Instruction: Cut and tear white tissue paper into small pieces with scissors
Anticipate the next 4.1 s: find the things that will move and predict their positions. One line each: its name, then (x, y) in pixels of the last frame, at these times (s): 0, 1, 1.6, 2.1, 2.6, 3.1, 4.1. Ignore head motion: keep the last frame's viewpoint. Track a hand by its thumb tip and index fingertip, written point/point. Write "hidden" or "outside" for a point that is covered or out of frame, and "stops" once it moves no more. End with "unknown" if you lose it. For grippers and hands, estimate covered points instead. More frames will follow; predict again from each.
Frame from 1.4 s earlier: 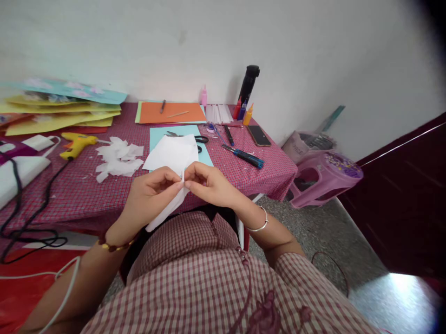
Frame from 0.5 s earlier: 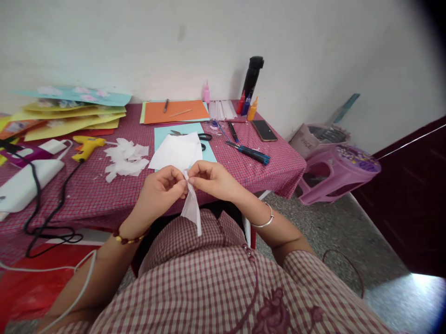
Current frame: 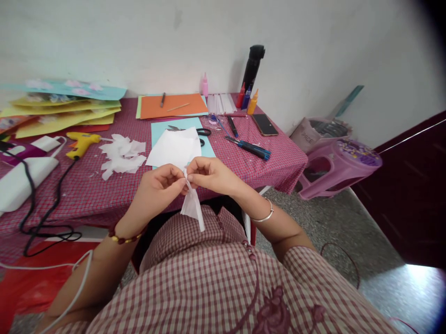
white tissue strip: (192, 203) (195, 201) (194, 200) (195, 200) (191, 203) (185, 204) (182, 205)

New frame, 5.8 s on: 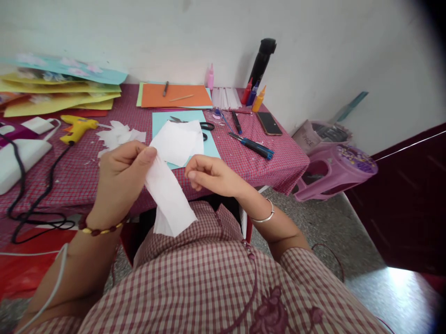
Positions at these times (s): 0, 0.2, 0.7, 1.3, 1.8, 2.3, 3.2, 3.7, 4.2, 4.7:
white tissue strip: hidden (176, 202) (188, 214) (189, 211) (193, 210) (198, 214) (190, 209) (177, 210) (182, 206) (193, 194)
right hand: (187, 180)/(190, 181) (179, 183)/(186, 184) (185, 184)/(192, 184) (185, 186)/(189, 186) (179, 190)/(190, 190) (182, 183)/(198, 185) (189, 168)/(202, 178) (184, 185)/(196, 186) (184, 184)/(183, 183) (183, 178)/(187, 181)

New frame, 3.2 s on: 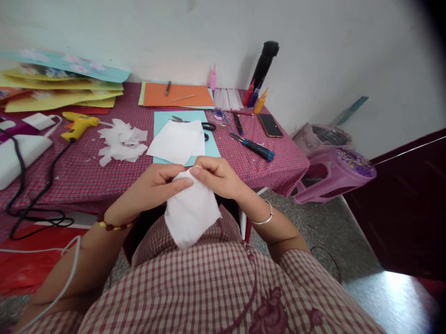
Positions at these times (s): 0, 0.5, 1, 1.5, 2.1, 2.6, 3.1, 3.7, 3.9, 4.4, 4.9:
white tissue strip: (191, 209) (178, 209) (183, 206) (194, 193) (167, 206) (192, 189) (195, 189) (192, 191) (192, 191) (186, 194) (187, 195)
left hand: (192, 183)/(186, 191) (187, 178)/(176, 189) (187, 176)/(182, 183) (185, 171)/(182, 177) (188, 175)/(181, 175) (182, 166)/(188, 176) (187, 179)/(189, 187) (184, 174)/(186, 183) (184, 174)/(186, 183) (185, 172)/(183, 185) (189, 177)/(185, 180)
right hand: (190, 167)/(203, 178) (186, 185)/(197, 185) (185, 183)/(184, 182) (184, 178)/(188, 180) (192, 185)/(189, 188) (187, 175)/(201, 181) (189, 174)/(199, 179) (188, 172)/(191, 172) (188, 172)/(192, 171) (185, 176)/(192, 176) (189, 179)/(194, 176)

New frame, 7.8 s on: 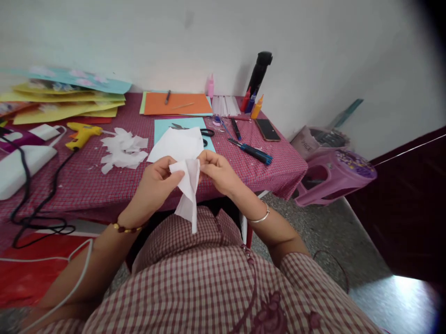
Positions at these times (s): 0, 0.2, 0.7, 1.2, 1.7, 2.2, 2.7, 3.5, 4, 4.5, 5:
white tissue strip: (188, 188) (187, 193) (183, 196) (190, 188) (185, 193) (186, 194) (187, 196) (187, 199) stops
left hand: (185, 174)/(177, 176) (185, 176)/(177, 176) (192, 182)/(182, 180) (189, 179)/(180, 177) (184, 176)/(185, 172) (188, 176)/(184, 176) (184, 180)/(183, 182) (186, 181)/(183, 182) (182, 182)/(181, 185) (185, 178)/(183, 181) (183, 179)/(185, 181)
right hand: (198, 169)/(201, 168) (192, 169)/(195, 167) (182, 178)/(180, 165) (200, 173)/(192, 168) (187, 178)/(190, 178) stops

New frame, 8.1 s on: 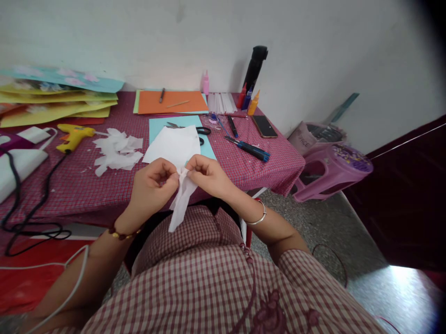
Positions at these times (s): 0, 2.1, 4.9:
white tissue strip: (182, 197) (166, 139) hidden
thin white tissue layer: hidden (130, 142) (131, 111)
left hand: (176, 177)/(174, 178) (118, 143)/(124, 150) (169, 67)/(183, 89)
right hand: (188, 175)/(190, 174) (214, 147)/(216, 146) unknown

